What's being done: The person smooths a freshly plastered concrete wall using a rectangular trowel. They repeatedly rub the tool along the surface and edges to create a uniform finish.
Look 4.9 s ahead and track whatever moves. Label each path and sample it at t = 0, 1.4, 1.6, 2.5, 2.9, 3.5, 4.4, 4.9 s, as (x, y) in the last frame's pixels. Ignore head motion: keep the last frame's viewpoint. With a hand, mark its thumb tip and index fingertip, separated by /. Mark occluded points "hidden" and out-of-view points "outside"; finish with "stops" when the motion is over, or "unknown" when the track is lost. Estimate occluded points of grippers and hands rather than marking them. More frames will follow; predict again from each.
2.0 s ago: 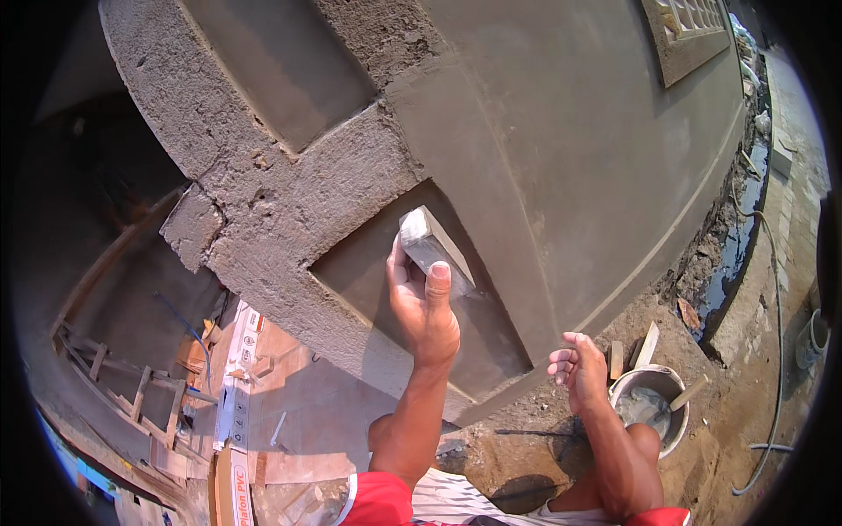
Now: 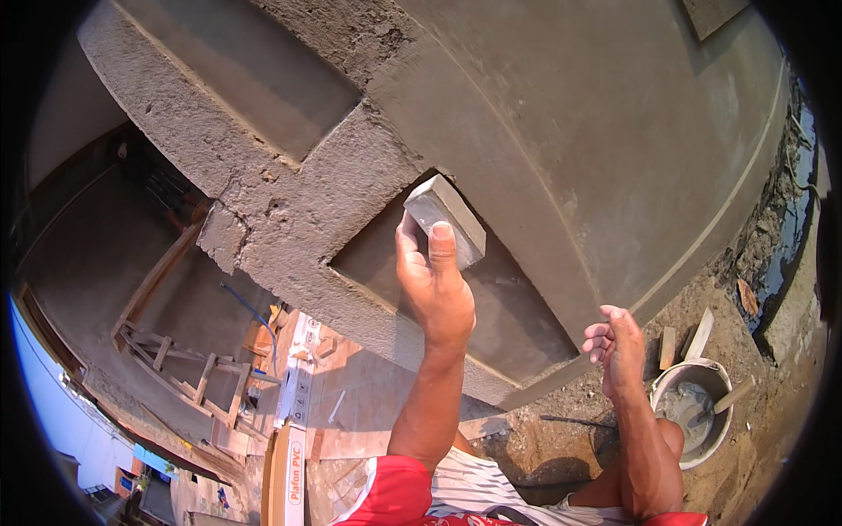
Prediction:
small grey rectangular block trowel: (446, 220) (452, 219) (478, 238) (504, 285) (443, 221) (481, 243) (476, 235) (534, 342)
left hand: (435, 224)/(428, 202) (455, 221)/(429, 200) (484, 244)/(446, 219) (507, 292)/(473, 262) (439, 227)/(430, 203) (488, 253)/(449, 225) (491, 247)/(450, 221) (500, 330)/(532, 318)
right hand: (618, 308)/(603, 310) (618, 311)/(602, 311) (612, 314)/(596, 314) (612, 308)/(598, 308) (614, 305)/(602, 305) (610, 310)/(596, 310) (608, 309)/(597, 309) (579, 334)/(570, 313)

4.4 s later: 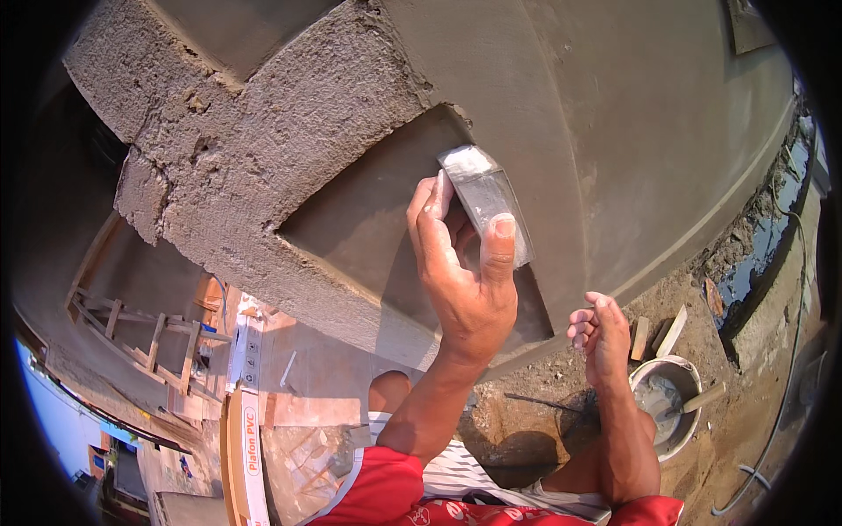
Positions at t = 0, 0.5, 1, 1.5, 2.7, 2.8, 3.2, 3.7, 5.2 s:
small grey rectangular block trowel: (485, 204) (526, 332) (518, 332) (575, 194) (644, 496) (633, 497) (617, 484) (619, 487) (695, 437)
left hand: (509, 223)/(448, 180) (488, 316)/(526, 304) (478, 302)/(500, 281) (474, 343)/(481, 308) (462, 396)/(471, 362) (469, 389)/(474, 345) (486, 244)/(444, 175) (511, 166)/(453, 107) (534, 307)/(521, 247)
right hand: (601, 298)/(587, 295) (582, 331)/(567, 301) (498, 368)/(570, 283) (561, 201)/(591, 159) (665, 492)/(654, 489) (653, 487)/(642, 483) (631, 471)/(619, 471) (635, 475)/(621, 474) (683, 474)/(728, 397)

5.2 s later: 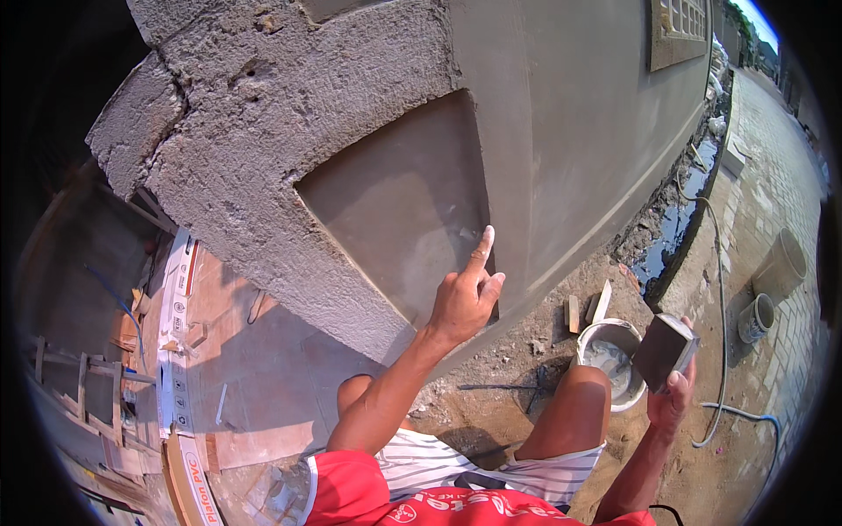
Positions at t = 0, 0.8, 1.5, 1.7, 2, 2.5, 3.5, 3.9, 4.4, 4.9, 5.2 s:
small grey rectangular block trowel: (664, 352) (556, 155) (514, 205) (532, 279) (509, 327) (444, 234) (477, 224) (444, 208) (440, 155) (465, 155) (471, 189)
left hand: (498, 279)/(482, 228) (467, 355)/(465, 316) (466, 366)/(469, 337) (464, 359)/(460, 329) (474, 341)/(484, 285) (441, 252)/(405, 212) (488, 226)/(443, 210) (444, 217)/(397, 195) (451, 155)/(403, 152) (486, 143)/(422, 123) (487, 180)/(434, 160)
right hand: (671, 376)/(678, 320) (536, 164)/(580, 132) (490, 220)/(525, 191) (525, 279)/(549, 262) (547, 306)/(501, 303) (554, 308)/(531, 310) (577, 304)/(556, 304) (579, 302)/(558, 302) unknown

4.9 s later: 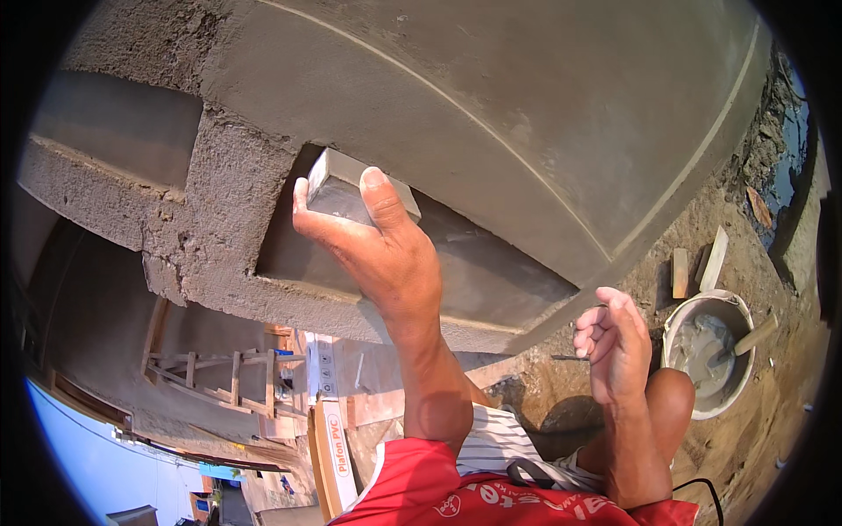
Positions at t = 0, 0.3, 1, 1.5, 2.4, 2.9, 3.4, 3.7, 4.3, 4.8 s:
small grey rectangular block trowel: (360, 192) (399, 213) (476, 252) (468, 277) (505, 265) (461, 284) (491, 257) (528, 279) (510, 297) (495, 260)
left hand: (368, 172)/(307, 184) (407, 201)/(351, 200) (506, 254)/(449, 247) (482, 287)/(434, 273) (537, 263)/(481, 256) (479, 284)/(425, 278) (518, 254)/(462, 245) (555, 281)/(505, 271) (537, 305)/(485, 292) (534, 259)/(470, 252)
right hand: (618, 300)/(598, 294) (625, 300)/(605, 294) (637, 309)/(617, 303) (635, 309)/(614, 303) (637, 307)/(617, 301) (637, 313)/(615, 304) (638, 306)/(618, 298) (640, 309)/(620, 301) (645, 315)/(624, 306) (642, 308)/(622, 301)

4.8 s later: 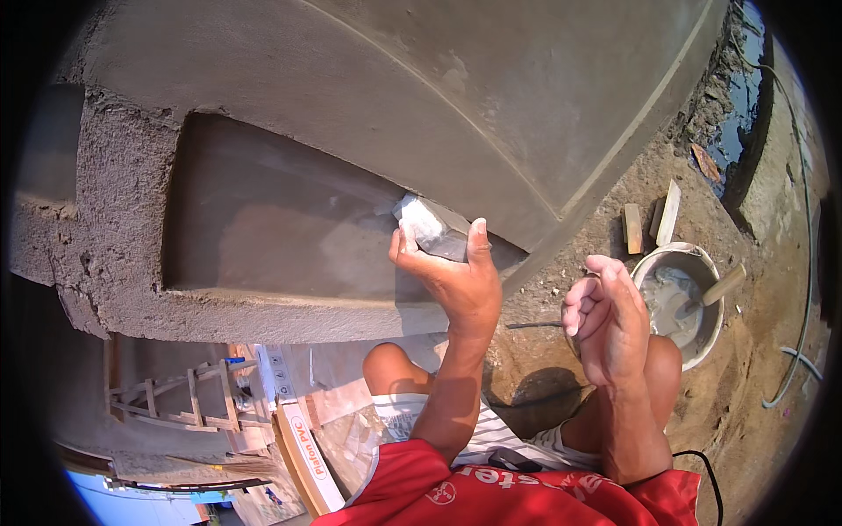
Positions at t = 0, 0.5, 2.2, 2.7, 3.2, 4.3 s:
small grey rectangular block trowel: (435, 229) (506, 276) (512, 134) (506, 189) (515, 185) (577, 259)
left hand: (480, 223)/(406, 222) (514, 284)/(480, 265) (462, 338)/(481, 314) (451, 345)/(468, 320) (439, 351)/(455, 324) (448, 352)/(461, 324)
right hand: (614, 267)/(589, 261) (628, 261)/(610, 251) (491, 145)/(543, 80) (486, 213)/(538, 153) (504, 203)/(542, 163) (591, 266)/(587, 251)

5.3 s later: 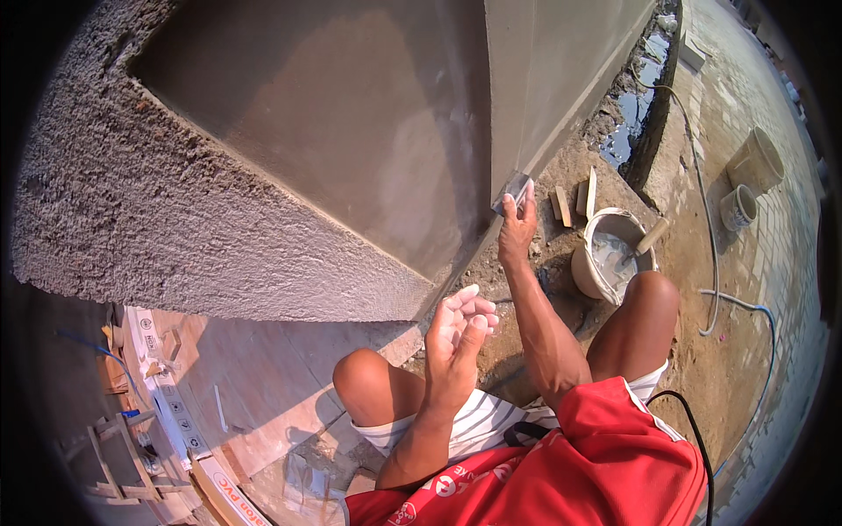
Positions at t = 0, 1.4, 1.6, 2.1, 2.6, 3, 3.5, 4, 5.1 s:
small grey rectangular block trowel: (512, 195) (514, 78) (541, 102) (506, 285) (477, 240) (473, 175) (473, 174) (467, 191) (484, 186)
left hand: (478, 318)/(473, 290) (505, 336)/(496, 302) (511, 330)/(501, 296) (478, 301)/(468, 252) (494, 267)/(449, 220) (500, 197)/(437, 169) (504, 193)/(448, 176) (500, 212)/(449, 193) (513, 206)/(467, 185)
right hand: (504, 196)/(524, 181) (504, 96)/(542, 53) (532, 111)/(555, 91) (532, 262)/(491, 266) (592, 266)/(576, 252) (634, 265)/(620, 254) (662, 266)/(646, 257) (651, 268)/(637, 255) (613, 262)/(603, 252)

